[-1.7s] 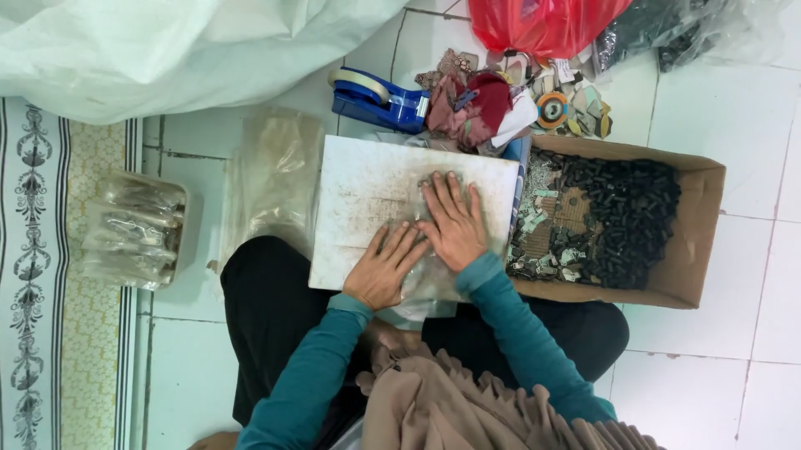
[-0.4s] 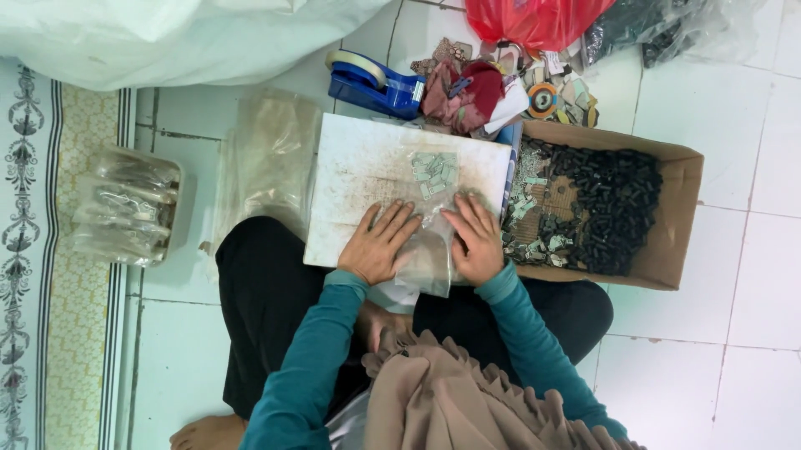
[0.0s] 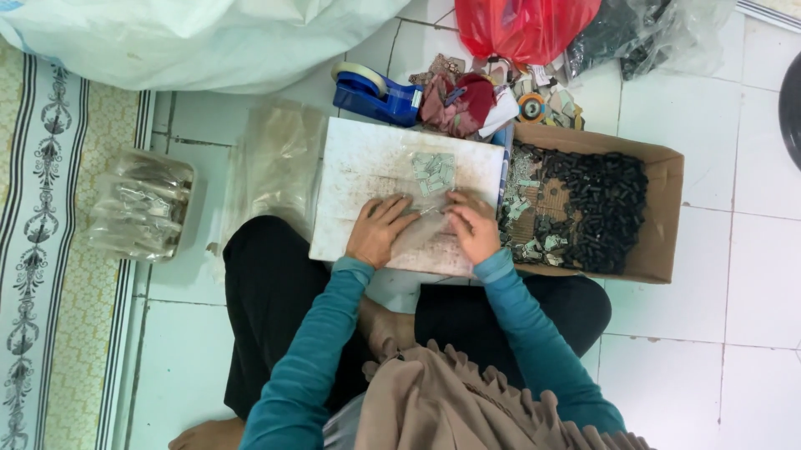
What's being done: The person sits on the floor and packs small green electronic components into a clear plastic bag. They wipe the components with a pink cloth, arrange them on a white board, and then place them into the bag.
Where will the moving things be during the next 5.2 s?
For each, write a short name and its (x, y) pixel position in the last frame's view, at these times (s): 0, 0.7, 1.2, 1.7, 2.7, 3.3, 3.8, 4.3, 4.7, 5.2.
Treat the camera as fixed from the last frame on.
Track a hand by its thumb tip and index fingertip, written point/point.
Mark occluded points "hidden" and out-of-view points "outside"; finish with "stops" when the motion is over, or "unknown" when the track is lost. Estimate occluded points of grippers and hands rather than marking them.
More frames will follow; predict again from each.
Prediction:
clear plastic bag of green components: (429, 202) (433, 215) (428, 218) (429, 214) (441, 171) (427, 213) (426, 211) (427, 208) stops
left hand: (411, 231)/(419, 212) (409, 241)/(422, 234) (410, 245)/(422, 235) (413, 243)/(421, 235) (413, 163)/(419, 154) (403, 252)/(418, 241) (407, 240)/(403, 218) (430, 260)/(425, 218) (426, 257)/(425, 218) (417, 253)/(417, 248)
right hand: (445, 208)/(444, 201) (463, 220)/(447, 209) (439, 212)/(426, 190) (457, 209)/(439, 188) (458, 172)/(457, 161) (444, 241)/(436, 229) (440, 239)/(455, 209) (440, 234)/(439, 213) (424, 246)/(424, 226) (422, 260)/(427, 229)

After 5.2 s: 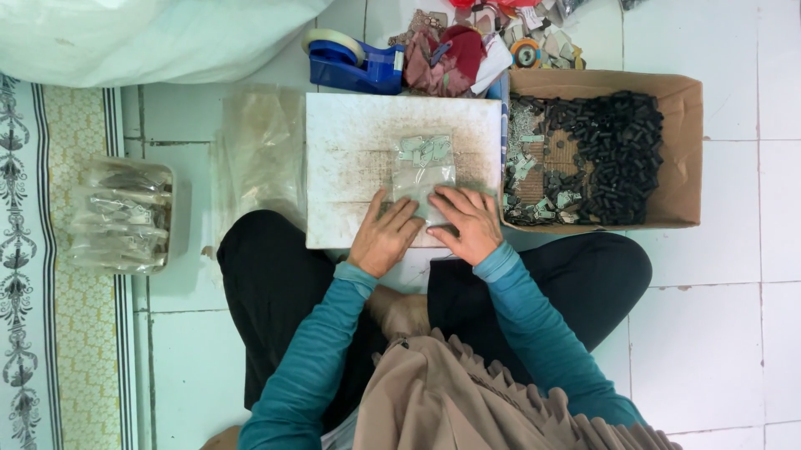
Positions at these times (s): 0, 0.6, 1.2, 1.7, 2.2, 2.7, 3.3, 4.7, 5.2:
left hand: (422, 225)/(422, 220) (421, 207)/(418, 196) (412, 177)/(405, 174) (426, 202)/(426, 188) (428, 202)/(423, 191) (419, 194)/(412, 191) (406, 188)/(390, 191) (400, 184)/(392, 182) (411, 191)/(413, 182)
right hand: (429, 232)/(429, 198) (444, 200)/(439, 193) (439, 181)/(446, 175) (448, 179)/(448, 174) (436, 196)/(438, 192) (442, 189)/(447, 186) (446, 186)/(456, 181) (448, 183)/(453, 174) (449, 182)/(450, 176)

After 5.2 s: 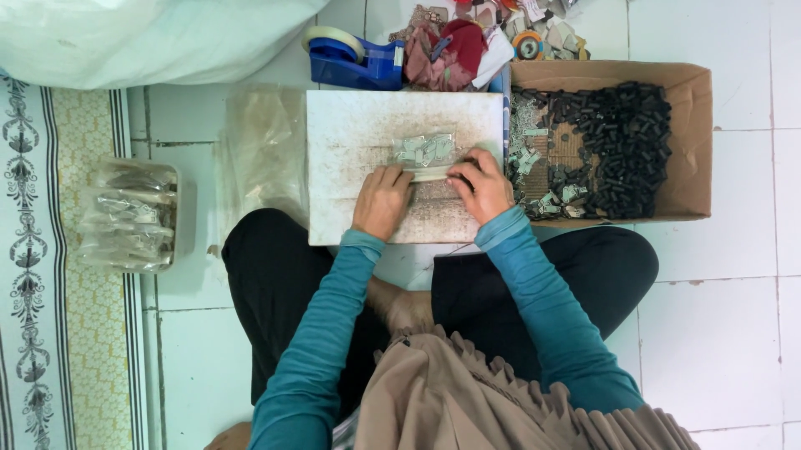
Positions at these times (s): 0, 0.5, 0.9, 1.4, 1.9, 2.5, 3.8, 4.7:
right hand: (450, 176)/(451, 170) (452, 171)/(457, 167) (452, 172)/(451, 168) (451, 168)/(451, 162) (449, 164)/(460, 158) (426, 57)/(425, 49) (423, 54)/(430, 55) (466, 46)/(463, 40)

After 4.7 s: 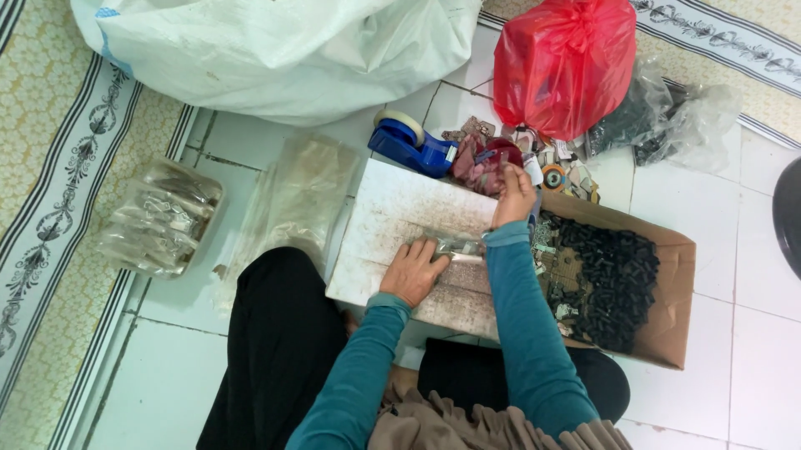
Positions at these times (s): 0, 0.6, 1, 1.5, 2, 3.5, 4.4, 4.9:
clear plastic bag of green components: (456, 247) (459, 251) (457, 251) (457, 249) (457, 252) (179, 222) hidden hidden
piece of clear tape: (503, 161) (487, 264) (456, 262) (459, 259) hidden hidden hidden hidden
left hand: (442, 259)/(438, 264) (442, 259)/(439, 261) (442, 259)/(440, 261) (442, 259)/(461, 248) (440, 260)/(462, 248) (156, 267)/(145, 242) (427, 229)/(441, 213) (459, 223)/(472, 208)
right hand: (508, 168)/(507, 162) (499, 273)/(492, 255) (469, 273)/(458, 256) (469, 273)/(457, 262) (453, 305)/(473, 273) (194, 214)/(203, 204) (489, 186)/(489, 174) (502, 174)/(508, 159)

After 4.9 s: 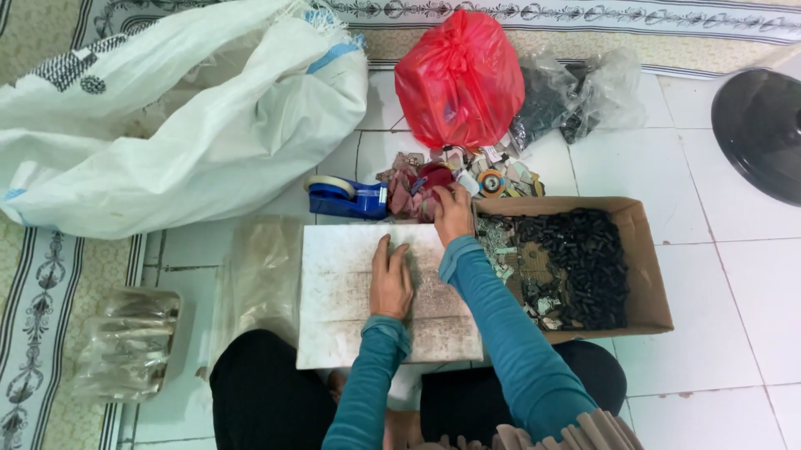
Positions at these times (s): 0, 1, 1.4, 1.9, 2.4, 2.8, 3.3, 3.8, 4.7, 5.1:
pink cloth: (422, 190) (423, 230) (436, 328) (465, 359) (552, 387) (563, 432) (521, 421) (511, 398) (494, 370) (438, 409)
left hand: (400, 261)/(407, 244) (406, 260)/(405, 250) (409, 283)/(417, 270) (426, 367)/(449, 318) outside/(540, 383) outside/(543, 374) (504, 431)/(487, 339) (501, 385)/(509, 341) (476, 409)/(474, 342) (372, 328)/(372, 250)
right hand: (436, 201)/(436, 187) (434, 244)/(433, 244) (467, 350)/(467, 357) (478, 377)/(473, 332) (529, 404)/(519, 339) outside/(575, 355) (538, 410)/(533, 311) outside/(772, 348) (493, 365)/(470, 309) (426, 416)/(428, 365)

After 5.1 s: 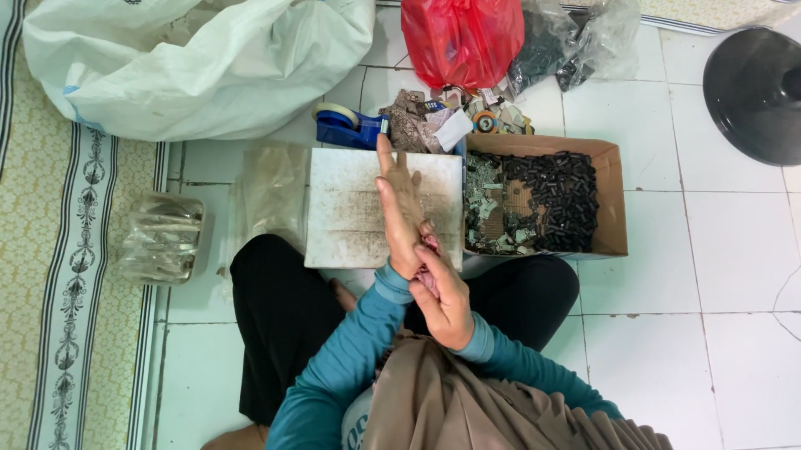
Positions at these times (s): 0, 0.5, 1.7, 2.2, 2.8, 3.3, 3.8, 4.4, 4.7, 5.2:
pink cloth: (428, 256) hidden hidden (422, 235) (456, 214) (452, 209) (431, 219) (396, 228) (423, 226) (423, 232)
left hand: (382, 190)/(381, 140) (440, 187)/(407, 147) (400, 202)/(467, 203) (405, 217)/(430, 207) (454, 245)/(432, 206) (432, 223)/(436, 221) (432, 230)/(435, 219) (385, 211)/(400, 211) (429, 225)/(432, 229) (418, 211)/(428, 226)
right hand: (418, 275)/(422, 237) (407, 246)/(398, 217) (450, 218)/(456, 178) (486, 252)/(461, 208) (511, 241)/(461, 211) (501, 247)/(461, 218) (496, 241)/(457, 211) (498, 247)/(457, 214) (485, 250)/(451, 218) (463, 256)/(439, 219)

